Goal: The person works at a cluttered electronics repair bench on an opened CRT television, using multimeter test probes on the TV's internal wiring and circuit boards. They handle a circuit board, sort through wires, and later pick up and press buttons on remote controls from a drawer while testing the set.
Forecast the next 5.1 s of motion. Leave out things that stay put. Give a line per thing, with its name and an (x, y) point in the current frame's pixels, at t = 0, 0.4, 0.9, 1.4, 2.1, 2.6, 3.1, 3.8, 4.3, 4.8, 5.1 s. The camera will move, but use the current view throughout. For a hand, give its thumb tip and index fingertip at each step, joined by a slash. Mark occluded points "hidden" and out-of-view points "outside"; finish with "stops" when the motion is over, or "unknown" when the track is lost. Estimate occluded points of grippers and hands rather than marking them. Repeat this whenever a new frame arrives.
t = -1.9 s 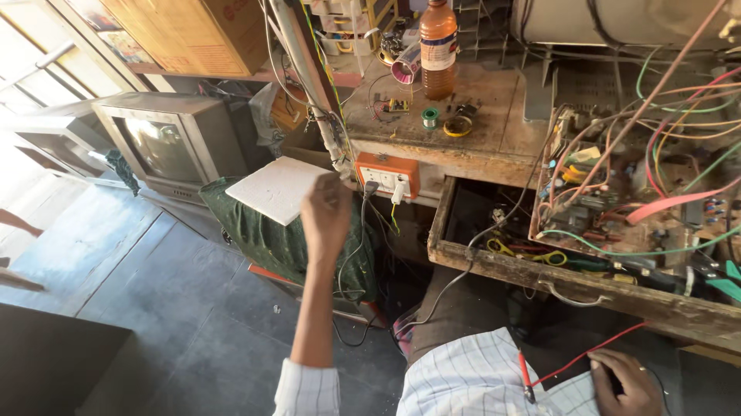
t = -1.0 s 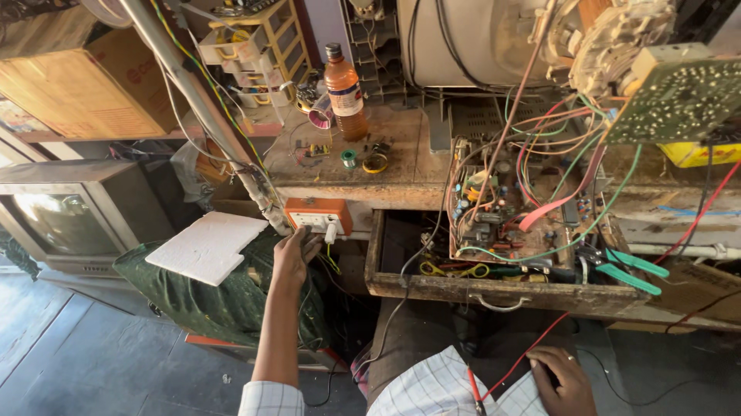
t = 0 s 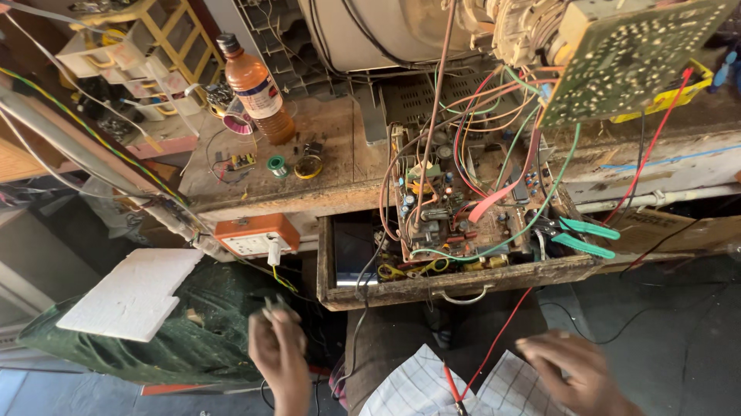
black power plug with cord: (276, 312) (456, 358) (449, 346) (449, 345) (450, 345) (455, 339) stops
left hand: (283, 316)/(292, 319) (466, 369)/(453, 353) (456, 346)/(453, 339) (451, 347)/(451, 340) (454, 348)/(453, 340) (439, 309)/(415, 285) (416, 269)/(402, 255) (412, 268)/(399, 256) (406, 271)/(396, 258) stops
right hand: (532, 348)/(526, 338) (599, 169)/(601, 161) (476, 137)/(472, 123) (470, 123)/(484, 120) (443, 142)/(450, 146) (457, 130)/(454, 121) (451, 131)/(455, 125) (451, 126)/(459, 123) (456, 123)/(464, 117) (475, 122)/(469, 125) (461, 137)/(462, 131)

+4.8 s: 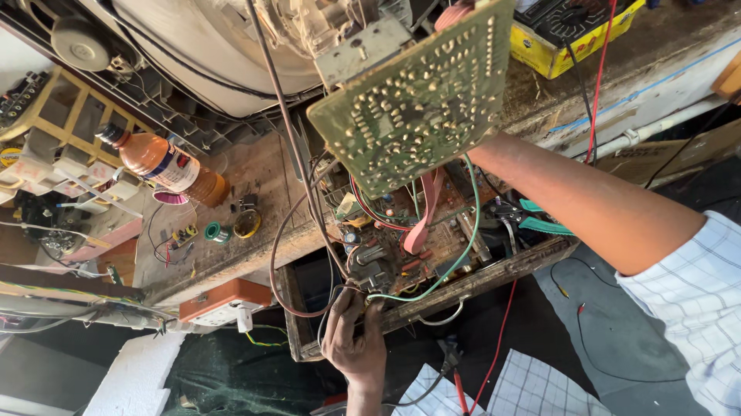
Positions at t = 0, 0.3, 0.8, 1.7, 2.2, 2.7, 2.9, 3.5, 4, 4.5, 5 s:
left hand: (374, 302)/(359, 294) (376, 302)/(360, 292) (381, 298)/(365, 290) (380, 300)/(364, 291) (380, 300)/(364, 290) (379, 301)/(364, 293) (380, 301)/(364, 290) (382, 300)/(364, 289) (341, 308)/(314, 289) (379, 321)/(361, 288) (386, 311)/(353, 283)
right hand: (393, 128)/(391, 130) (391, 143)/(392, 134) (357, 137)/(358, 118) (389, 133)/(408, 104) (391, 131)/(385, 105) (399, 125)/(406, 114) (407, 110)/(424, 111) (377, 131)/(383, 120) (515, 129)/(512, 123) (481, 79)/(471, 68) (508, 86)/(506, 78)

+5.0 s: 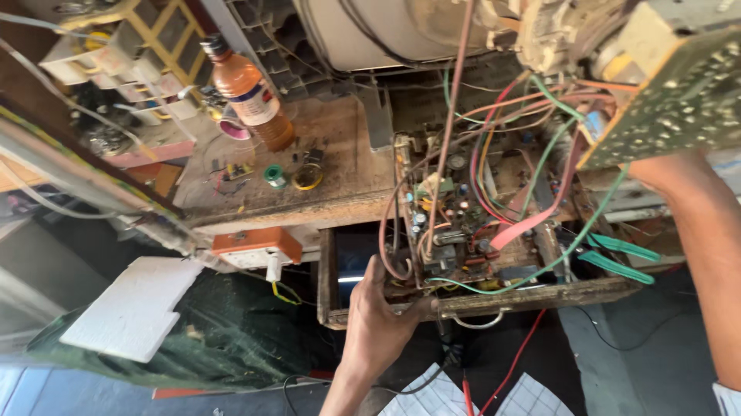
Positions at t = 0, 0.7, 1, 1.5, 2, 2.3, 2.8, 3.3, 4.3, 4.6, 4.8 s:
brown TV main circuit board: (480, 217) (483, 227) (475, 229) (478, 233) (491, 224) (491, 222) (486, 210) (493, 208) (514, 178) (525, 172) (509, 171)
left hand: (436, 301)/(408, 265) (431, 292)/(406, 255) (426, 289)/(401, 245) (427, 291)/(404, 245) (435, 293)/(407, 243) (441, 296)/(408, 235) (442, 292)/(414, 243) (443, 293)/(412, 244) (438, 265)/(405, 234) (442, 260)/(412, 227) (439, 252)/(405, 223)
right hand: (599, 122)/(599, 113) (602, 114)/(627, 71) outside outside (706, 241)/(731, 235) (629, 172)/(632, 146) (597, 117)/(596, 101) (586, 175)/(595, 156) (631, 140)/(639, 129) (621, 132)/(630, 124) (627, 133)/(642, 114)

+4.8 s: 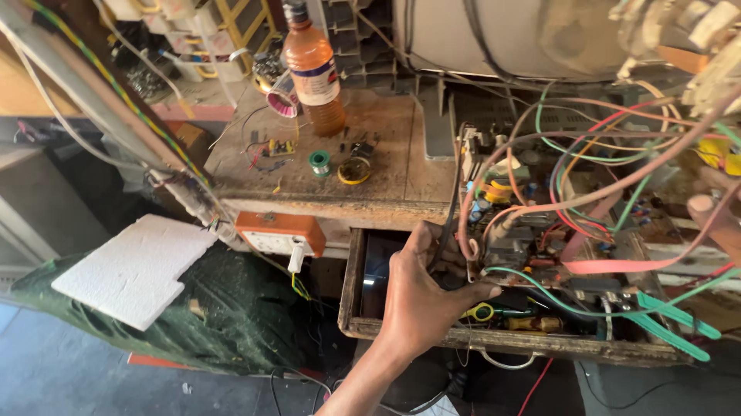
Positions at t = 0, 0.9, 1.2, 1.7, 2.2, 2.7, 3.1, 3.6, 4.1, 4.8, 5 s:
brown TV main circuit board: (556, 210) (526, 237) (558, 214) (573, 196) (484, 179) (521, 177) (530, 171) (531, 162) (534, 160) (533, 152) (525, 160)
left hand: (497, 286)/(463, 247) (451, 259)/(427, 217) (448, 258)/(433, 211) (465, 239)/(452, 206) (472, 226)/(447, 188) (485, 222)/(455, 183) (479, 213)/(449, 169) (481, 206)/(457, 155) (480, 201)/(455, 149) (476, 195)/(454, 153) (480, 196)/(455, 155)
right hand: (680, 196)/(698, 181) (649, 230)/(685, 176) (649, 223)/(679, 169) (630, 200)/(656, 153) (692, 158)/(667, 149) (648, 159)/(645, 149) (638, 176)/(636, 165) (631, 179)/(631, 165) (629, 177)/(629, 161) (627, 159)/(630, 147) (632, 164)/(635, 154)

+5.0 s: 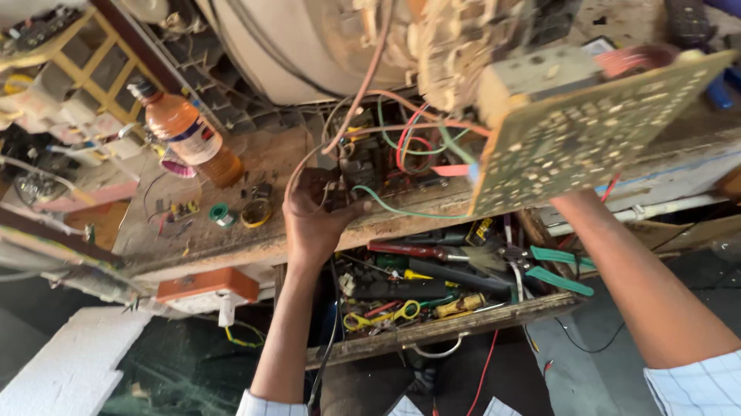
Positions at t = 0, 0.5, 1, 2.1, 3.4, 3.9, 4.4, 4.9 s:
brown TV main circuit board: (411, 156) (376, 175) (455, 132) (365, 168) (420, 136) (420, 131) (416, 135) (412, 144)
left hand: (369, 203)/(337, 172) (360, 209)/(346, 191) (318, 206)/(315, 186) (351, 217)/(315, 162) (385, 197)/(357, 173) (382, 193)/(344, 159) (380, 196)/(344, 166) (373, 197)/(342, 164)
right hand: (509, 133)/(511, 123) (486, 131)/(492, 119) (481, 136)/(489, 137) (486, 138)/(493, 108) (490, 127)/(497, 111) (494, 121)/(496, 100) (496, 124)/(502, 102) (505, 118)/(518, 94)

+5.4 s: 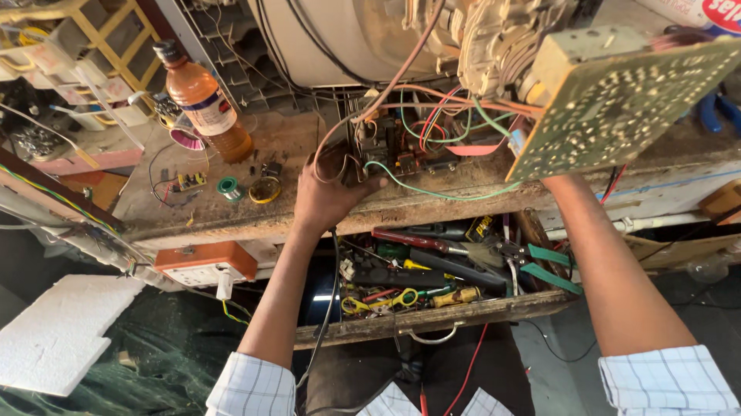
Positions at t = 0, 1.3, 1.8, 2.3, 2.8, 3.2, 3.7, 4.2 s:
left hand: (385, 184)/(357, 154) (380, 186)/(352, 167) (381, 185)/(353, 164) (383, 185)/(355, 158) (382, 184)/(341, 135) (377, 171)/(353, 135) (337, 154)/(318, 137) unknown
right hand: (514, 123)/(534, 100) (529, 128)/(536, 113) (513, 126)/(518, 116) (515, 114)/(521, 107) (499, 95)/(509, 83) (510, 106)/(511, 92) (527, 191)/(527, 180) outside/(485, 414)

